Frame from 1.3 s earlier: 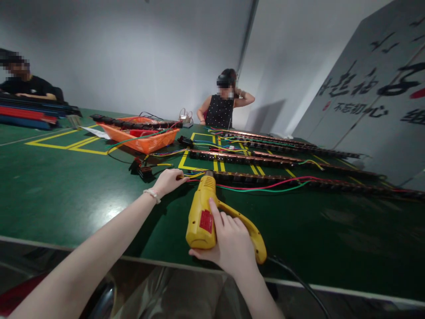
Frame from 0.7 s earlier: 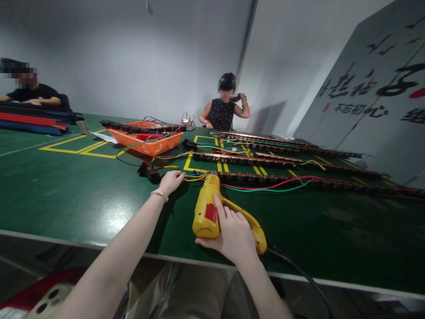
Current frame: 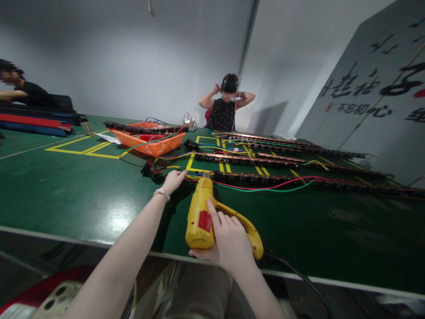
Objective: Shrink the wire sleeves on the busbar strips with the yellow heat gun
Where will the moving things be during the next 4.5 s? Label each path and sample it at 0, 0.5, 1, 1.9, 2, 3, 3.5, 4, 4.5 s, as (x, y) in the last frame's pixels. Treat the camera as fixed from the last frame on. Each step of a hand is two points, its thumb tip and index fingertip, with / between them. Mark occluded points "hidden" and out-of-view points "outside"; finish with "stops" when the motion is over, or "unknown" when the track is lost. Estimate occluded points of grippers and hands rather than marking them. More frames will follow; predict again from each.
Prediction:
yellow heat gun: (203, 216) (177, 219) (190, 219) (218, 208) (217, 207) (198, 206) (186, 210) (181, 207) (190, 213)
left hand: (187, 170)/(181, 181) (182, 167)/(180, 177) (183, 171)/(180, 180) (186, 172)/(179, 181) (186, 172)/(180, 182) (180, 172)/(180, 179) (180, 168)/(181, 174) (179, 167)/(182, 170) (180, 170)/(182, 176)
right hand: (191, 248)/(209, 201) (159, 262)/(183, 201) (175, 265)/(191, 203) (206, 242)/(220, 193) (205, 243)/(220, 194) (182, 240)/(203, 194) (172, 243)/(191, 196) (164, 246)/(186, 193) (178, 251)/(194, 198)

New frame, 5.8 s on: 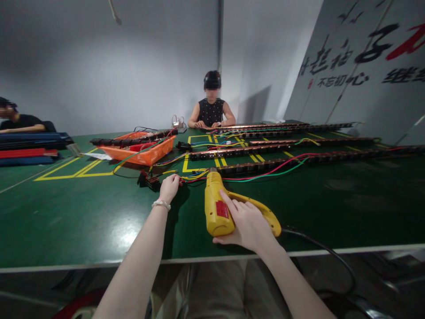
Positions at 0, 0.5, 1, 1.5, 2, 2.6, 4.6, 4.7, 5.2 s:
yellow heat gun: (221, 205) (205, 211) (201, 203) (199, 204) (181, 214) (192, 215) (219, 198) stops
left hand: (178, 177)/(181, 182) (177, 173)/(181, 178) (179, 177)/(179, 172) (177, 172)/(179, 172) (177, 170)/(181, 175) (178, 174)/(181, 177) (183, 176)/(184, 179) stops
right hand: (214, 243)/(222, 192) (198, 249)/(208, 198) (190, 238)/(205, 188) (188, 241)/(202, 191) (170, 255)/(184, 198) (188, 254)/(192, 199) (230, 207)/(224, 193) (231, 208)/(224, 194) (235, 212)/(221, 191)

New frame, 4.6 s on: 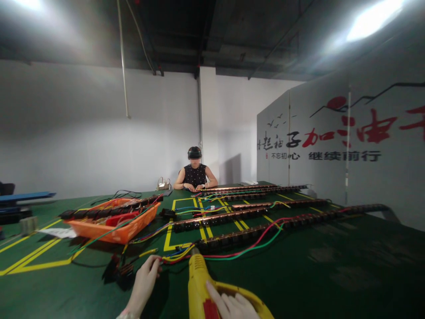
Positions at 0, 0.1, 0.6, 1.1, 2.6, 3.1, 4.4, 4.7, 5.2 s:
yellow heat gun: (205, 291) (206, 292) (205, 294) outside (206, 304) outside (197, 317) (202, 306) (197, 315)
right hand: (218, 305)/(210, 282) (219, 308)/(210, 284) (225, 314)/(205, 279) outside/(177, 299) outside/(209, 283) outside/(186, 295) outside/(198, 289) outside/(203, 281) outside/(200, 288)

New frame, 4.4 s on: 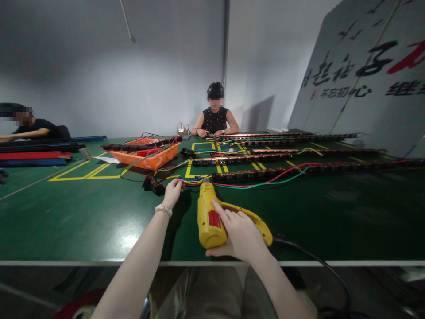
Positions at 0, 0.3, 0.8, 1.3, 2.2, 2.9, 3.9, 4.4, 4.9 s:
yellow heat gun: (213, 215) (218, 211) (213, 214) (187, 224) (206, 219) (222, 210) (182, 225) (187, 224) (215, 219)
right hand: (208, 256)/(215, 201) (211, 247)/(219, 197) (203, 249)/(216, 201) (175, 264)/(192, 209) (201, 260)/(206, 204) (215, 241)/(224, 196) (173, 263)/(187, 210) (178, 267)/(190, 209) (213, 259)/(216, 204)

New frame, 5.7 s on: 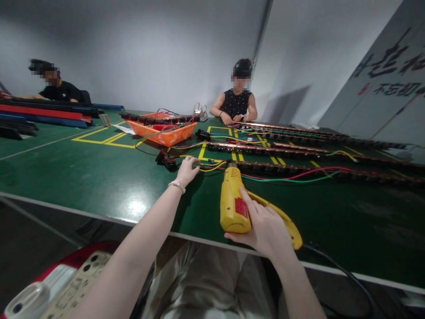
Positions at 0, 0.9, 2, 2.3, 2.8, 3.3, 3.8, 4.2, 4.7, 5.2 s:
yellow heat gun: (238, 202) (231, 203) (200, 201) (209, 200) (215, 200) (230, 197) (231, 197) (215, 201) (203, 202) (217, 201)
right hand: (227, 233)/(243, 189) (218, 232)/(238, 189) (191, 227)/(205, 187) (200, 234)/(213, 187) (205, 236)/(218, 187) (221, 228)/(234, 184) (218, 229)/(236, 184) (203, 231)/(221, 189) (196, 229)/(209, 189) (210, 227)/(221, 188)

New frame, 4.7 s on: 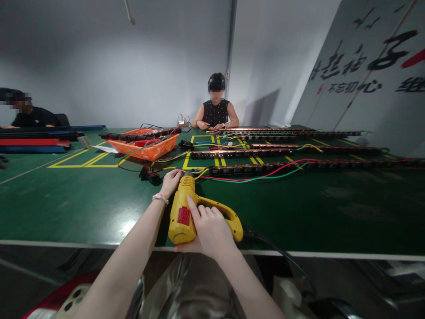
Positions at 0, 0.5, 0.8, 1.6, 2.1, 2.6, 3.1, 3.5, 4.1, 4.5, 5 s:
yellow heat gun: (185, 211) (198, 207) (210, 205) (184, 210) (193, 210) (206, 206) (190, 209) (186, 209) (208, 205) (207, 205) (190, 203)
right hand: (180, 238)/(190, 197) (195, 234)/(202, 194) (201, 237)/(214, 192) (180, 236)/(190, 197) (187, 239)/(196, 196) (197, 239)/(209, 194) (183, 236)/(195, 195) (181, 237)/(191, 196) (200, 241)/(212, 192) (199, 238)/(211, 191) (181, 231)/(196, 190)

